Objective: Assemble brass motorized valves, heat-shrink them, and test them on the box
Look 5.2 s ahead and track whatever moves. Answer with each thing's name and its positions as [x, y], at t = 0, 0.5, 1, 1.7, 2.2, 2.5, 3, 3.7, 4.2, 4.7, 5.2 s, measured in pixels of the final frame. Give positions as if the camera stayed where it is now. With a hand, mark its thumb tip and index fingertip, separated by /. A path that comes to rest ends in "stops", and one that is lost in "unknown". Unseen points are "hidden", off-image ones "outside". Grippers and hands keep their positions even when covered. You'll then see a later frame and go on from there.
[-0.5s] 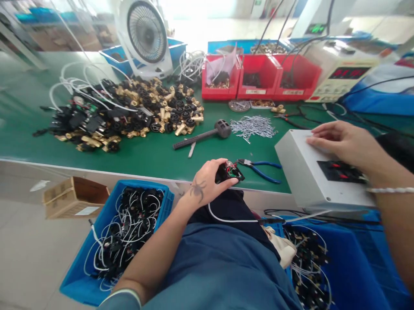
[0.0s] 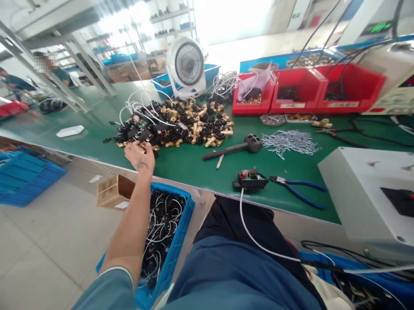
brass valve body with black collar: hidden [159, 156] [184, 157] [277, 236] [285, 232] [290, 234] [289, 238] [265, 212] [283, 240] [266, 219] [263, 217]
blue-handled cutting pliers: [296, 188] [296, 188] [296, 188] [296, 188] [296, 188] [296, 188] [296, 188] [291, 188] [300, 212] [405, 250] [356, 268]
left hand: [148, 143]/[141, 139] [159, 146]/[151, 144] [190, 155]/[179, 147] [280, 253]/[294, 238] [282, 246]/[296, 216] [288, 252]/[296, 213] [294, 259]/[303, 224] [290, 228]/[271, 203] [298, 254]/[293, 241] [284, 238]/[277, 213] [282, 235]/[274, 198]

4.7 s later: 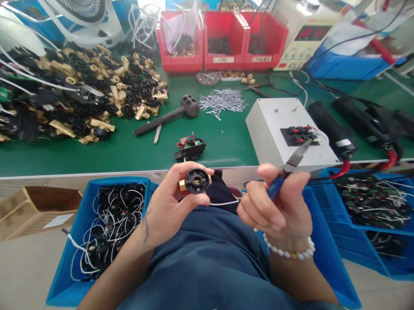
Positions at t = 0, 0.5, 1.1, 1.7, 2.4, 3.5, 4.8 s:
brass valve body with black collar: [196, 182] [192, 181] [191, 187] [190, 188] [188, 185] [186, 195] [183, 182]
blue-handled cutting pliers: [285, 172] [257, 200] [228, 199] [225, 200] [221, 196] [220, 195] [229, 145]
left hand: [212, 194]/[205, 172] [210, 192]/[200, 158] [219, 197]/[202, 168] [214, 193]/[200, 172] [213, 189]/[196, 170] [213, 193]/[199, 186] [207, 186]/[194, 172]
right hand: [299, 169]/[248, 176] [237, 198]/[215, 190] [219, 183]/[208, 220] [215, 187]/[208, 227] [211, 184]/[205, 222] [209, 186]/[209, 228] [217, 149]/[221, 144]

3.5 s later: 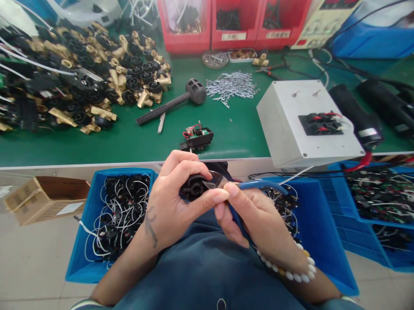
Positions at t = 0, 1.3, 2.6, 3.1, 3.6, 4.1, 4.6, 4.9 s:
black valve actuator with white cable: [198, 137] [198, 137] [198, 137] [198, 137] [198, 137] [200, 131] [210, 134] [192, 131]
brass valve body with black collar: [195, 188] [192, 175] [196, 175] [194, 175] [213, 176] [221, 173] [215, 176] [222, 175]
blue-handled cutting pliers: [235, 189] [239, 135] [245, 129] stops
left hand: [224, 186]/[209, 179] [218, 179]/[204, 163] [207, 175]/[209, 151] [220, 181]/[207, 155] [176, 135]/[186, 129] [210, 138]/[202, 117] [206, 135]/[207, 103] [173, 123]/[188, 99]
right hand: [222, 179]/[220, 223] [226, 140]/[230, 134] [213, 176]/[207, 184] [218, 163]/[214, 164] [209, 192]/[205, 165] [232, 175]/[219, 159] [223, 178]/[208, 164] [230, 176]/[214, 161]

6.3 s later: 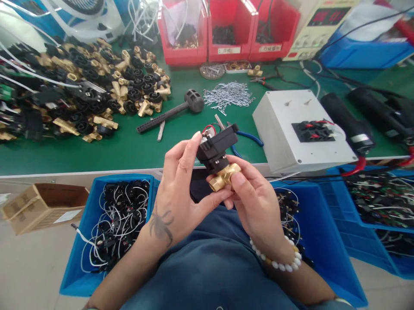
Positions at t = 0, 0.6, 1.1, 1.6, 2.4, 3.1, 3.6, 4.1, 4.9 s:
black valve actuator with white cable: [216, 144] [219, 160] [197, 146] [196, 148] [202, 155] [202, 160] [178, 156] [174, 156] [200, 149]
brass valve body with black collar: [223, 175] [235, 187] [208, 160] [206, 163] [216, 179] [216, 182] [189, 171] [185, 173] [209, 164]
dark gray mallet: [183, 107] [183, 107] [183, 107] [183, 107] [183, 107] [183, 107] [183, 107] [192, 101] [231, 143]
small metal retaining clip: hidden hidden hidden [224, 103] [208, 157] [203, 163] [181, 160] [177, 159] hidden
left hand: [229, 189]/[204, 131] [234, 193]/[215, 155] [207, 165]/[190, 141] [206, 167]/[189, 140] [218, 182]/[197, 140] [219, 185]/[199, 143] [189, 175]/[172, 147] [186, 178]/[166, 146] [214, 166]/[198, 135]
right hand: [231, 172]/[220, 159] [258, 137]/[224, 146] [221, 109]/[219, 106] [220, 101]/[218, 103] [215, 145]/[210, 149] [208, 150]/[204, 162] [174, 114]/[174, 106] [177, 93]/[187, 99] [245, 139]/[262, 151]

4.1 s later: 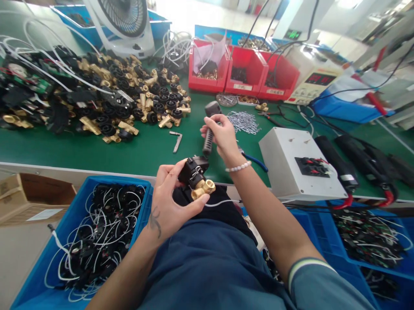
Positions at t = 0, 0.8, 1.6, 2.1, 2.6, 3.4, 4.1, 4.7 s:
black valve actuator with white cable: [193, 170] [215, 166] [218, 164] stops
brass valve body with black collar: [202, 188] [223, 182] [225, 179] stops
dark gray mallet: [211, 122] [247, 167] [299, 128] [251, 156] [327, 116] [354, 110] [325, 121] [255, 156]
small metal retaining clip: [197, 173] hidden [221, 165] stops
left hand: [202, 192]/[190, 160] [227, 184]/[217, 154] [226, 185]/[217, 154] [226, 185]/[218, 155] stops
right hand: [201, 114]/[207, 120] [267, 168]/[276, 178] [280, 153]/[285, 161] [260, 164]/[284, 177] [298, 146]/[292, 164] [305, 140]/[292, 164] [292, 143]/[292, 165] [243, 171]/[264, 181]

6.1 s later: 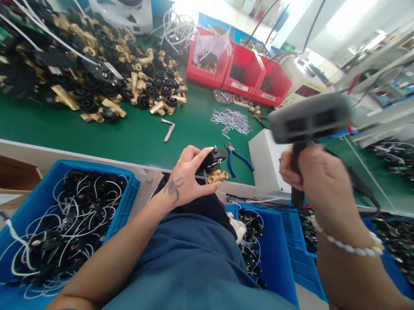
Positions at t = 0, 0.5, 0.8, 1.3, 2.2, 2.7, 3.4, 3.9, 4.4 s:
dark gray mallet: hidden [356, 118] [347, 121] [269, 147] [265, 143] [229, 145] [274, 147] [353, 125] [246, 157]
left hand: [217, 181]/[216, 150] [218, 182]/[217, 151] [217, 181]/[216, 150] [218, 182]/[217, 151] [218, 181]/[218, 150] [219, 184]/[215, 160] [218, 180]/[214, 165] [218, 180]/[213, 165] [217, 180]/[211, 165]

